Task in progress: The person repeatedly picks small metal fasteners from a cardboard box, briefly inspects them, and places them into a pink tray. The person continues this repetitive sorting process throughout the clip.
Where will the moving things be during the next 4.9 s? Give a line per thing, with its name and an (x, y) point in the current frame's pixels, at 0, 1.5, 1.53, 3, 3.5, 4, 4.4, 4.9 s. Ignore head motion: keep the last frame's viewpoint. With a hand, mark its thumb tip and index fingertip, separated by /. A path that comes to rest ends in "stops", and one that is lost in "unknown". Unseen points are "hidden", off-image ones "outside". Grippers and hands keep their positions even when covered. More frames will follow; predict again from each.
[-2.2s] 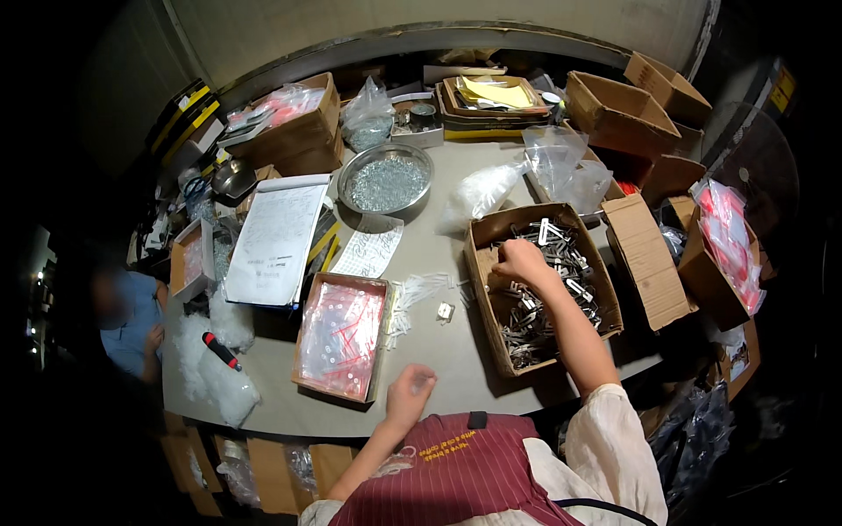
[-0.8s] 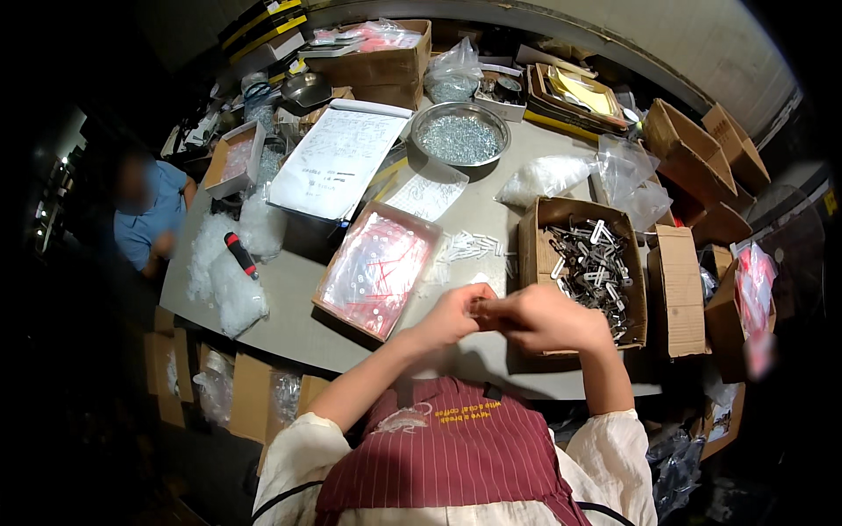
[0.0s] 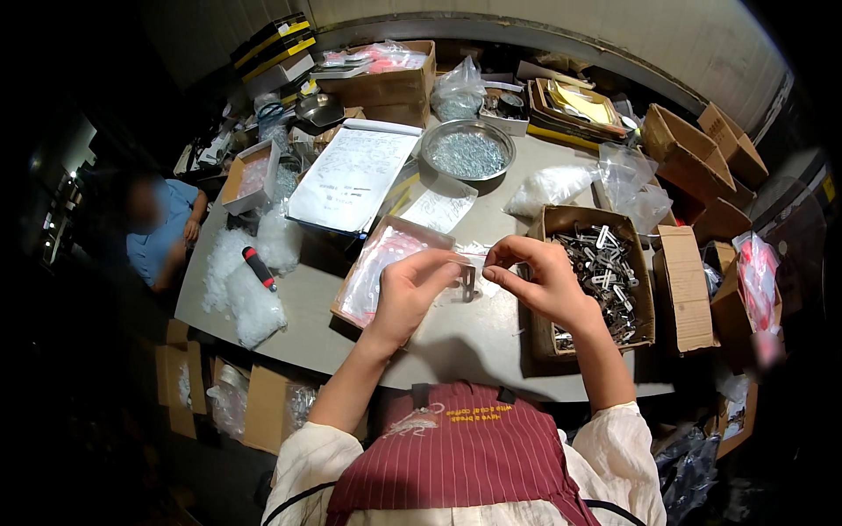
small clear zip bag: hidden (407, 284) (407, 284) (399, 361) (439, 377) (457, 353) stops
small square metal plate: (494, 288) (494, 288) (494, 288) (494, 288) (498, 272) (501, 256) (503, 224) (503, 184)
left hand: (456, 270)/(463, 261) (270, 365)/(275, 361) (275, 366)/(279, 362) (409, 359)/(402, 351) (434, 368)/(441, 361) (455, 345)/(461, 337) (458, 344)/(459, 328) (456, 343)/(460, 337)
right hand: (489, 272)/(495, 263) (400, 288)/(411, 270) (402, 285)/(411, 272) (506, 342)/(508, 324) (508, 280)/(516, 278) (502, 257)/(510, 255) (501, 282)/(509, 276) (496, 294)/(502, 292)

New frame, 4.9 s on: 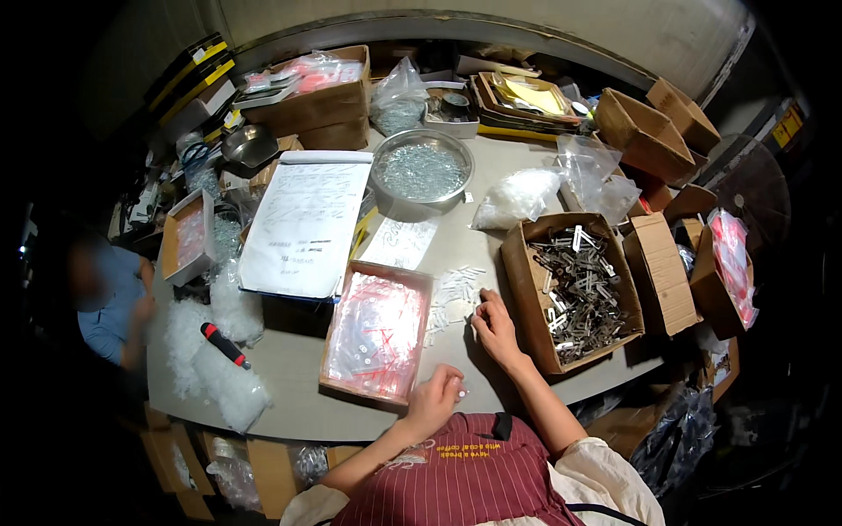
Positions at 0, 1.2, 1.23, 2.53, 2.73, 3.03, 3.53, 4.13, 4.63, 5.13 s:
small clear zip bag: (459, 393) (462, 369) (460, 364) (462, 379) (458, 379) (458, 377) (464, 368) (458, 371) hidden hidden
few white plastic wall plugs: (474, 320) (496, 343) (497, 344) hidden hidden hidden hidden hidden hidden hidden
left hand: (456, 379)/(458, 371) (470, 376)/(460, 377) (472, 376)/(463, 375) (469, 378)/(463, 371) (463, 380)/(458, 374) (462, 380)/(458, 377) (472, 376)/(467, 373) stops
right hand: (479, 314)/(484, 310) (499, 352)/(501, 343) (501, 352)/(504, 343) (528, 290)/(522, 276) (540, 247)/(540, 240) (533, 252)/(534, 251) (538, 258)/(537, 250) (533, 251)/(536, 245) (537, 241)/(538, 240) (518, 257)/(519, 250)

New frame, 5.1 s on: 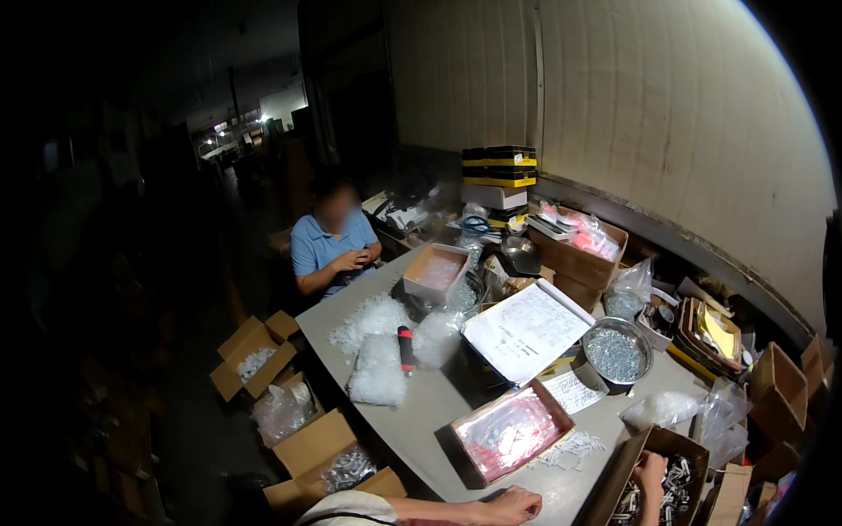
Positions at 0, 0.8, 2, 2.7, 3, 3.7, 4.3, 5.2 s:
small clear zip bag: hidden (546, 490) (551, 486) (552, 495) (563, 492) (554, 484) (454, 451) hidden
slotted metal bracket: hidden (613, 473) (553, 488) (551, 495) (550, 495) (549, 496) (452, 451) hidden
left hand: (525, 518)/(528, 512) (559, 494)/(560, 482) (557, 497)/(558, 484) (561, 509)/(574, 491) (555, 501)/(569, 493) (558, 466)/(558, 468) (436, 438)/(439, 438) (500, 449)/(504, 432)
right hand: (628, 462)/(632, 457) (621, 476)/(631, 459) (575, 484)/(573, 487) (573, 495)/(575, 487) (575, 491)/(575, 480) (574, 482)/(582, 471) (525, 468)/(529, 468) (523, 463)/(525, 456)

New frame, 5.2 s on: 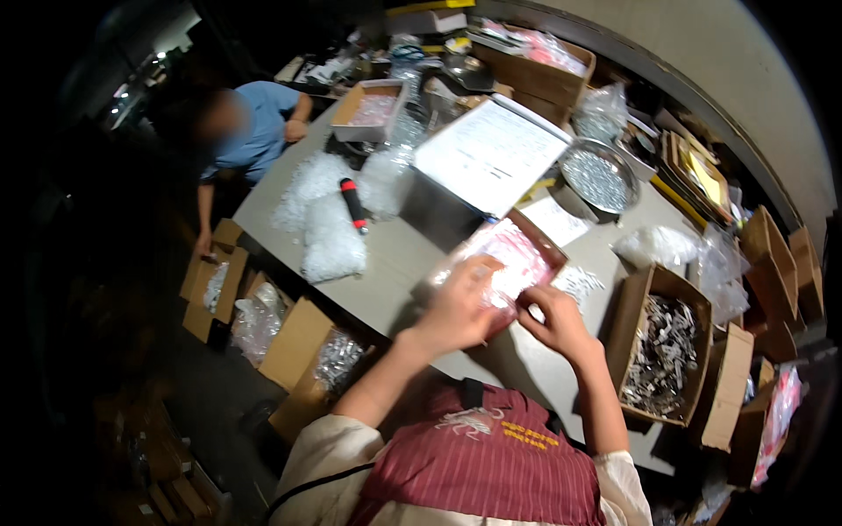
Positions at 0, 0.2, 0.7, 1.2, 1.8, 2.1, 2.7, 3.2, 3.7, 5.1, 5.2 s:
small clear zip bag: (513, 304) (527, 307) (534, 334) (526, 339) (531, 349) (519, 368) (522, 374) (523, 372) (519, 369) stops
few white plastic wall plugs: hidden hidden hidden hidden hidden hidden (569, 330) (565, 348) (586, 348) hidden hidden
left hand: (496, 299)/(497, 277) (522, 313)/(522, 304) (527, 330)/(527, 324) (523, 344)/(528, 323) (527, 359)/(526, 347) (525, 375)/(520, 364) (526, 377)/(523, 365) (528, 375)/(525, 364) (532, 377)/(531, 364) unknown
right hand: (525, 312)/(526, 303) (537, 315)/(540, 305) (530, 352)/(536, 319) (545, 380)/(529, 353) (564, 326)/(560, 310) (552, 324)/(561, 302) (567, 341)/(576, 332) (561, 354)/(571, 354) (594, 358)/(599, 342) (657, 316)/(657, 314) (657, 317)/(657, 314)

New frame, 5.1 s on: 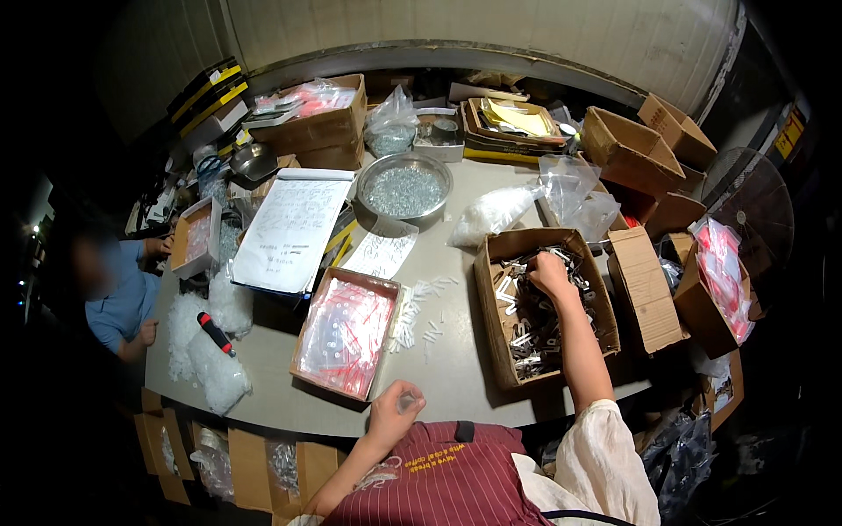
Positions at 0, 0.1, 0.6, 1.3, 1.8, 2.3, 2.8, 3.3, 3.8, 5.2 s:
small clear zip bag: (408, 401) (408, 401) (407, 400) (430, 374) (423, 382) (425, 347) (406, 358) (353, 388) hidden hidden
slotted metal bracket: hidden hidden (529, 270) (437, 349) (422, 384) (435, 364) hidden hidden hidden hidden
small clear zip bag: hidden hidden hidden hidden hidden hidden hidden hidden (360, 328) (392, 397)
right hand: (532, 270)/(532, 268) (532, 271)/(531, 268) (530, 271)/(533, 268) (458, 362)/(456, 351) (454, 395)/(437, 377) (443, 330)/(440, 330) (414, 356)/(414, 340) (379, 373)/(383, 367) (355, 330)/(364, 321) (438, 339)/(445, 335)

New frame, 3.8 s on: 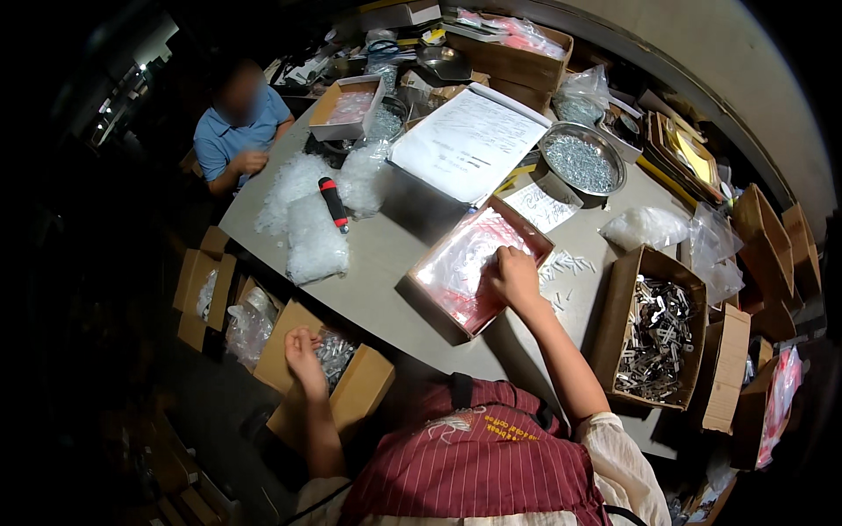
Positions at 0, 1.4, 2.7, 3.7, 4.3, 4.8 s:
small clear zip bag: (492, 266) (498, 345) (532, 360) (516, 349) (560, 358) (535, 338)
slotted metal bracket: hidden hidden hidden (643, 299) (565, 355) (551, 324)
few white plastic wall plugs: hidden (560, 298) (531, 365) hidden hidden hidden
left hand: (303, 327)/(308, 326) (507, 348)/(499, 344) (524, 363)/(540, 352) (526, 353)/(526, 345) (565, 353)/(569, 344) (542, 341)/(540, 329)
right hand: (487, 265)/(498, 261) (549, 313)/(557, 312) (536, 397)/(524, 372) (643, 298)/(644, 306) (578, 348)/(577, 350) (559, 343)/(561, 339)

